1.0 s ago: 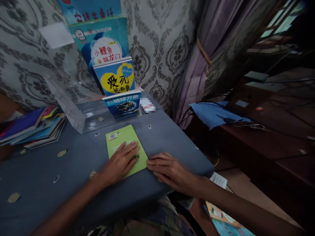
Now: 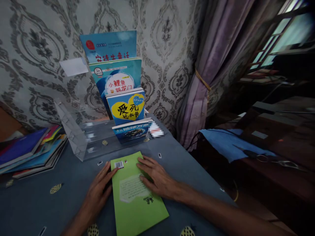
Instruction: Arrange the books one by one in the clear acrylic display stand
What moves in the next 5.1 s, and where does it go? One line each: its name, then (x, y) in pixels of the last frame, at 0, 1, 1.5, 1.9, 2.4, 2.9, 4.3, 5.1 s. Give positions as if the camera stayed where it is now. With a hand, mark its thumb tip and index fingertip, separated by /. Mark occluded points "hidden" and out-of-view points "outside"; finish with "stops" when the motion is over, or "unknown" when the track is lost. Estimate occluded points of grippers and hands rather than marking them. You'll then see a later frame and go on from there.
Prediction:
green picture book with girl on cover: (135, 190) (140, 167) (141, 147) (133, 124) (130, 129) stops
left hand: (108, 181)/(116, 168) (120, 169)/(121, 155) (120, 149)/(121, 138) (118, 132)/(118, 133) (117, 134)/(115, 134) stops
right hand: (141, 178)/(135, 165) (151, 163)/(144, 149) (152, 142)/(145, 133) (145, 123)/(143, 125) (144, 129)/(142, 125) (145, 126)/(142, 120) (147, 126)/(142, 120) (147, 124)/(144, 121)

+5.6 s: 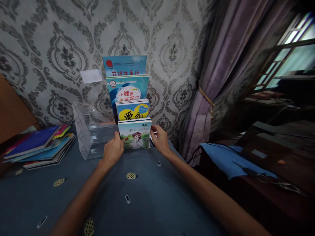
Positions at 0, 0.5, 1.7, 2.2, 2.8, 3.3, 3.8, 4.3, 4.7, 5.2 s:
thin blue notice booklet: (33, 141) (33, 141) (38, 137) (36, 142) (92, 194) (115, 194) (120, 195) (124, 194) stops
left hand: (122, 140)/(120, 138) (122, 143)/(119, 140) (53, 148)/(45, 143) (39, 157)/(44, 151) (80, 178)/(83, 164) (104, 186)/(104, 171) (112, 183)/(114, 175) (120, 188)/(129, 177) (115, 184)/(118, 173) (104, 193)/(106, 181)
right hand: (151, 131)/(147, 127) (157, 126)/(152, 117) (123, 171)/(118, 168) (123, 171)/(118, 169) (123, 172)/(118, 169) (112, 193)/(110, 177) (120, 199)/(121, 175) (135, 198)/(134, 175) stops

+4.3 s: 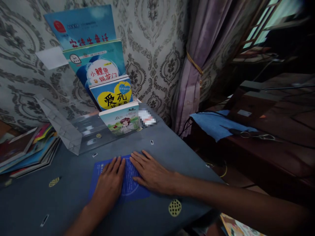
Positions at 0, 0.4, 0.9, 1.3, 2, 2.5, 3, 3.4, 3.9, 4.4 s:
thin blue notice booklet: (121, 178) (121, 177) (119, 180) (118, 180) (114, 189) (113, 190) (133, 184) (129, 179) (132, 177) (134, 174)
left hand: (117, 173)/(124, 161) (111, 171)/(114, 160) (101, 182)/(103, 170) (110, 208)/(113, 191) (142, 208)/(143, 189) (139, 213)/(143, 195) (120, 204)/(130, 190) (120, 203)/(131, 188) (122, 194)/(129, 190) (125, 163)/(126, 152)
right hand: (131, 179)/(128, 159) (132, 179)/(128, 159) (132, 179)/(127, 160) (132, 180)/(127, 160) (133, 179)/(129, 161) (144, 207)/(137, 182) outside/(123, 227) (129, 198)/(126, 201) (126, 178)/(118, 174) (130, 164)/(127, 147)

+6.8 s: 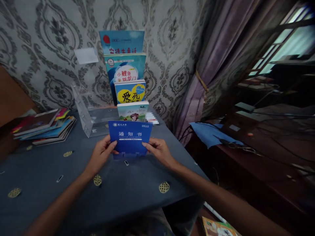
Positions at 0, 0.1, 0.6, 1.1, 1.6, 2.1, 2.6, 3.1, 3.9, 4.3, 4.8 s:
thin blue notice booklet: (130, 140) (130, 140) (130, 115) (131, 106) (133, 112) (132, 113) (133, 115) stops
dark brown glossy book: (37, 122) (37, 122) (37, 122) (37, 122) (37, 122) (37, 122) (37, 122) (37, 122) (37, 122) (37, 122) (45, 121)
left hand: (119, 141)/(121, 139) (119, 143)/(121, 141) (120, 125)/(121, 126) (119, 114)/(122, 113) (121, 119)/(122, 120) (121, 119)/(119, 120) (123, 120)/(119, 122) (123, 121)/(120, 122) (123, 125)/(120, 124) (105, 136)/(107, 128) (57, 126)/(47, 119)
right hand: (142, 143)/(147, 152) (141, 141)/(146, 149) (141, 119)/(145, 123) (143, 109)/(140, 111) (144, 115)/(143, 116) (144, 119)/(142, 118) (146, 117)/(143, 113) (146, 118)/(142, 114) (146, 119)/(143, 114) (143, 124)/(145, 119) (142, 125)/(145, 123)

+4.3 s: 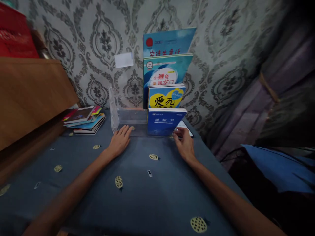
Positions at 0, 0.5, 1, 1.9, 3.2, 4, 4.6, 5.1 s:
dark brown glossy book: (80, 115) (83, 114) (80, 121) (110, 163) (164, 178) (159, 172) stops
left hand: (129, 138)/(132, 130) (91, 120)/(85, 114) (86, 129)/(87, 126) (107, 159)/(108, 148) (161, 170)/(164, 156) (154, 155)/(158, 147) (155, 154)/(153, 145) (154, 154)/(152, 145)
right hand: (174, 133)/(176, 129) (171, 134)/(175, 133) (171, 136)/(172, 133) (167, 141)/(164, 138) (163, 161)/(165, 147) (158, 153)/(160, 142) (160, 153)/(161, 142) (166, 159)/(164, 147)

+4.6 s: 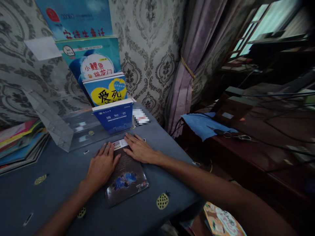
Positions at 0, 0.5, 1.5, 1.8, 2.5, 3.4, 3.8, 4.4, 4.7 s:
dark brown glossy book: (124, 170) (124, 170) (123, 168) (123, 168) (123, 169) (123, 181) (125, 206) (116, 185) (110, 150)
left hand: (118, 154)/(116, 144) (117, 154)/(114, 145) (126, 161)/(130, 150) (137, 183)/(142, 165) (113, 208)/(132, 197) outside/(116, 211) outside (81, 206)/(92, 187) (96, 162)/(97, 164)
right hand: (123, 150)/(123, 138) (129, 154)/(126, 142) (143, 177)/(136, 168) (144, 174)/(141, 176) (144, 178)/(140, 177) (151, 228)/(140, 196) outside/(144, 231) (138, 175)/(130, 169) (130, 158)/(132, 161)

